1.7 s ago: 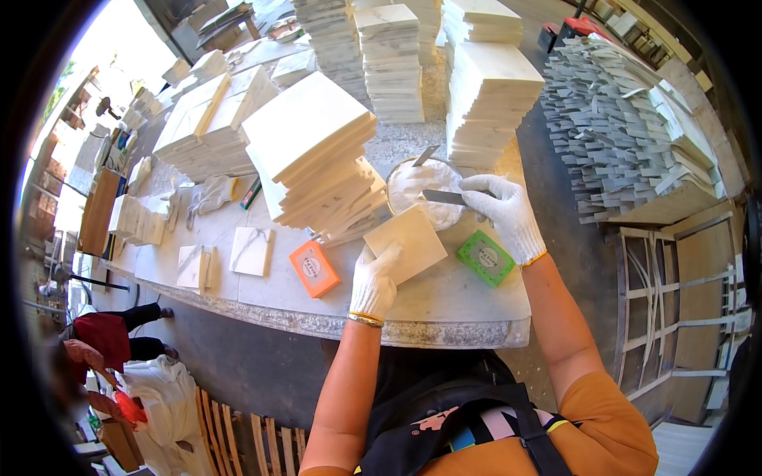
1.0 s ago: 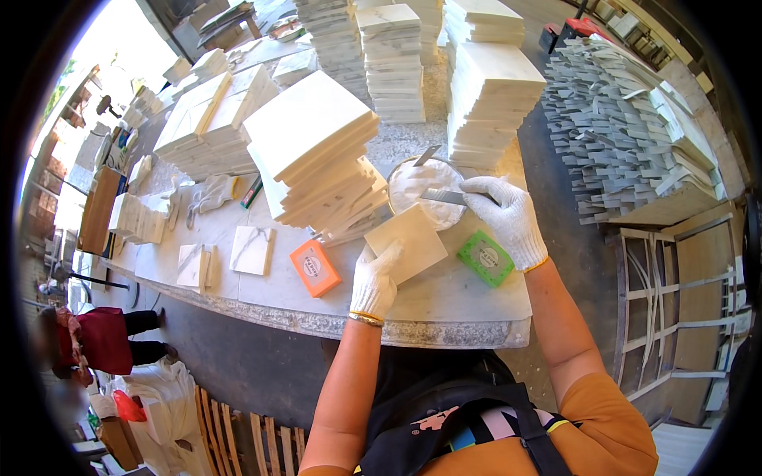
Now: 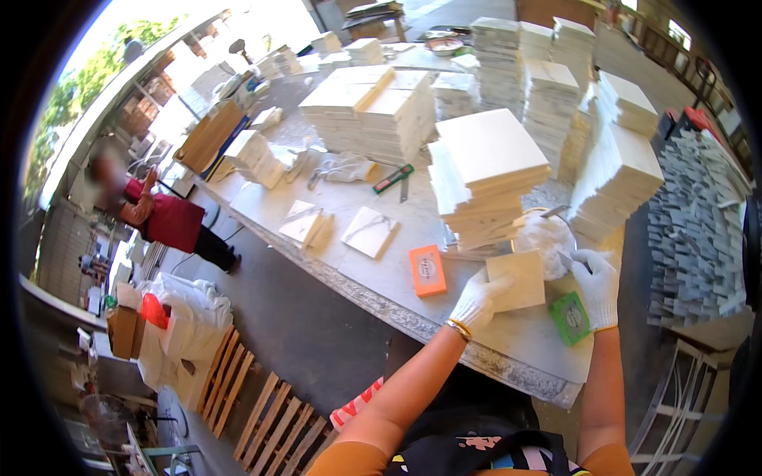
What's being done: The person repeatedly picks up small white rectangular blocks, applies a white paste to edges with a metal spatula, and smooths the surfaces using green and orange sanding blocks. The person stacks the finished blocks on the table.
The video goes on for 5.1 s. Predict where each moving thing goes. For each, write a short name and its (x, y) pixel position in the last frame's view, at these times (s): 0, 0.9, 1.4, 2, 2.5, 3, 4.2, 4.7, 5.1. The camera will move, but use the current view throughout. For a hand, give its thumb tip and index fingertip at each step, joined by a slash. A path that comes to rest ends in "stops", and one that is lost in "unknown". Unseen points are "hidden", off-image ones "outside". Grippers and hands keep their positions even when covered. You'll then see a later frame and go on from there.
small translucent white glue bottle: hidden hidden (596, 257) (572, 264) (572, 263) (572, 263) (577, 261) (608, 255) (600, 259)
right hand: (578, 261)/(576, 255) (594, 263)/(598, 261) (578, 267)/(583, 246) (566, 276)/(568, 259) (564, 276)/(565, 260) (563, 276)/(564, 260) (568, 271)/(568, 257) (598, 260)/(603, 247) (598, 279)/(608, 256)

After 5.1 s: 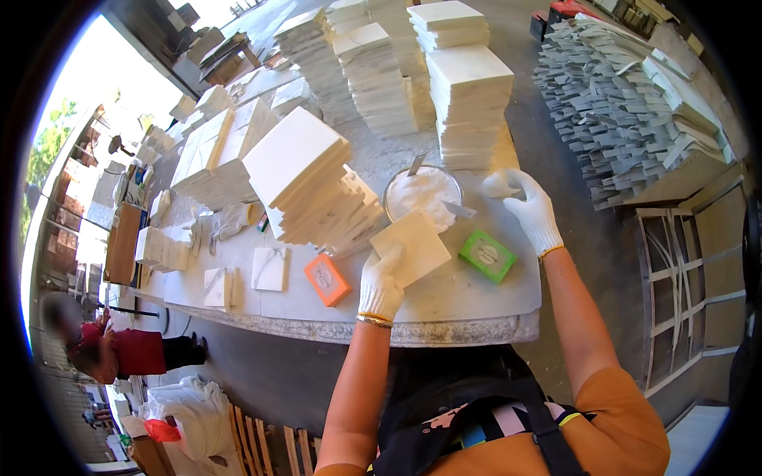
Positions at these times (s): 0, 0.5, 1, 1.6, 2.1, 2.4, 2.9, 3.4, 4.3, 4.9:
square white marble tile: (410, 249) (412, 219) (400, 260) (403, 301) (383, 327) (394, 328) (486, 277) (506, 258) (509, 270) (505, 277)
flat metal spatula blade: (460, 211) (460, 211) (460, 211) (511, 217) (413, 262) (474, 259) (553, 268) (565, 277) (564, 279) (543, 297)
green sanding block: (487, 256) (487, 256) (487, 256) (487, 256) (389, 257) (378, 259) stops
left hand: (397, 243)/(395, 233) (412, 213)/(405, 202) (398, 247)/(392, 237) (389, 296)/(391, 285) (373, 320)/(377, 306) (385, 320)/(390, 306) (489, 266)/(483, 258) (510, 250)/(500, 240) (518, 285)/(500, 248) (514, 300)/(501, 257)
right hand: (507, 203)/(508, 176) (501, 217)/(504, 193) (479, 215)/(482, 202) (520, 219)/(517, 210) (435, 257)/(434, 254) (492, 261)/(489, 259) (566, 275)/(561, 271) (576, 287)/(571, 283) (576, 290)/(572, 284) (552, 311)/(549, 299)

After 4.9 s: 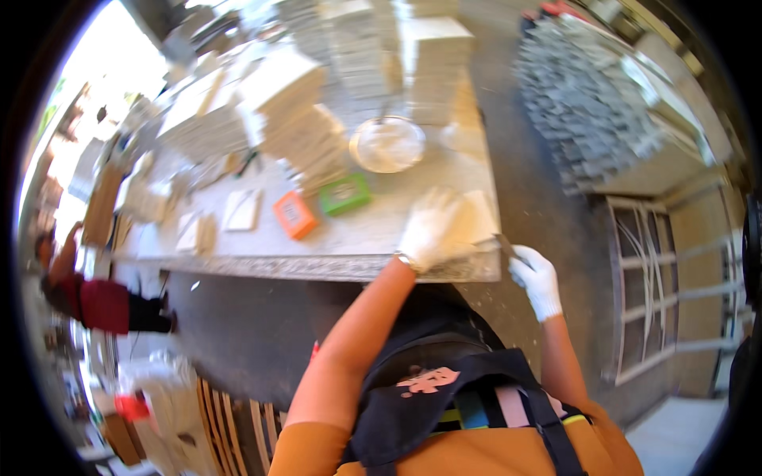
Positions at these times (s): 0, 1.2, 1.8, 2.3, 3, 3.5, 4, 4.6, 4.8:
square white marble tile: (467, 221) (482, 227) (467, 230) (479, 229) stops
flat metal spatula blade: (506, 248) (504, 234) (506, 233) (514, 230) (512, 228) (509, 227) (490, 237) (504, 229) (507, 221)
left hand: (476, 244)/(463, 202) (477, 254)/(476, 210) stops
right hand: (515, 262)/(512, 252) (516, 254)/(513, 235) (516, 250)/(509, 230) (526, 248)/(520, 228) (525, 244)/(519, 224) (519, 244)/(514, 224) (506, 251)/(501, 230) (519, 242)/(513, 224) (519, 237)/(514, 220)

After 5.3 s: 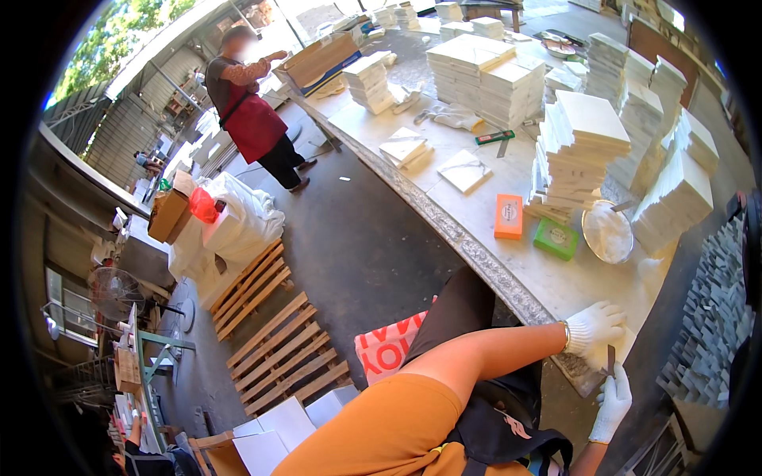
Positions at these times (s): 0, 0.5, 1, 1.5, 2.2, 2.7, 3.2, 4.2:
left hand: (596, 363)/(615, 338) (598, 362)/(616, 337) (596, 362)/(617, 337) (596, 363)/(614, 338) (593, 361)/(619, 335) (591, 360)/(617, 330) (592, 360)/(616, 331) (590, 375)/(592, 365)
right hand: (613, 379)/(620, 363) (615, 378)/(622, 362) (609, 377)/(616, 362) (612, 379)/(620, 365) (619, 381)/(623, 367) (613, 378)/(619, 366) (603, 376)/(607, 366) (594, 390)/(609, 371)

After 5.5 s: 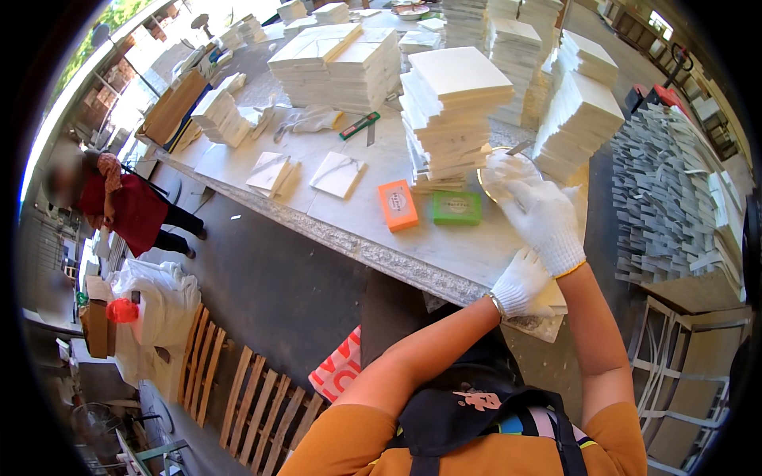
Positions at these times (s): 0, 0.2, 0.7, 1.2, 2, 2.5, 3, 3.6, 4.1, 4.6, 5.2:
square white marble tile: (544, 293) (553, 276) (553, 280) (560, 287) (563, 288) (563, 288) (562, 287) (563, 288) (562, 287) (562, 288) (555, 288)
orange sanding block: (398, 206) (398, 206) (407, 232) (597, 315) (577, 300) (581, 301) (580, 305) (576, 303) (576, 295) (574, 293) (588, 284)
left hand: (555, 294)/(556, 257) (549, 287)/(555, 261) (550, 279)/(556, 262) (544, 308)/(558, 276) stops
right hand: (500, 204)/(504, 193) (410, 230)/(413, 200) (421, 254)/(411, 214) (603, 326)/(608, 299) (581, 311)/(586, 287) (583, 312)/(589, 289) (582, 315)/(587, 290) (577, 313)/(583, 290) (575, 310)/(585, 287) (575, 306)/(582, 287) (588, 298)/(598, 270)

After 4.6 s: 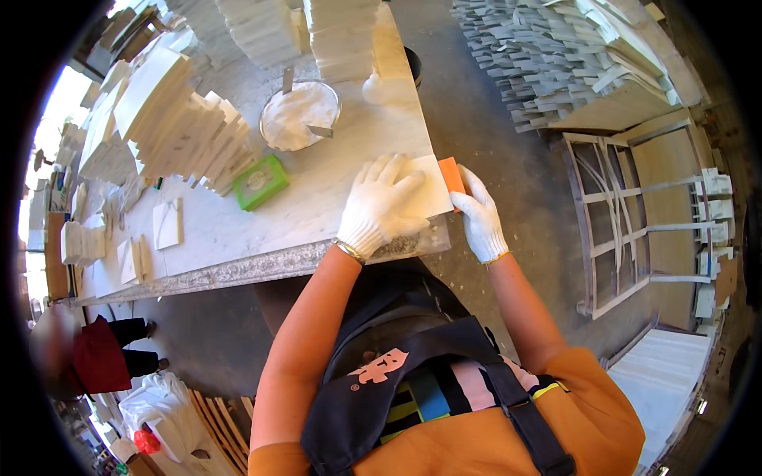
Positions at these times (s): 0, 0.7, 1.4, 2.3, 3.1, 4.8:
square white marble tile: (421, 189) (417, 191) (422, 185) (422, 191) (405, 174) (409, 176)
flat metal spatula blade: (320, 131) (320, 131) (320, 131) (475, 175) (402, 164) (420, 182)
orange sanding block: (451, 181) (451, 168) (248, 230) stops
left hand: (420, 220)/(421, 178) (424, 216)/(420, 175) (426, 205)/(424, 173) (431, 217)/(430, 154) (428, 212)/(383, 133) (428, 208)/(385, 137)
right hand: (458, 196)/(460, 168) (459, 184)/(458, 146) (285, 192)/(269, 172) (481, 192)/(475, 176) (430, 175)/(421, 156) (443, 201)/(436, 177)

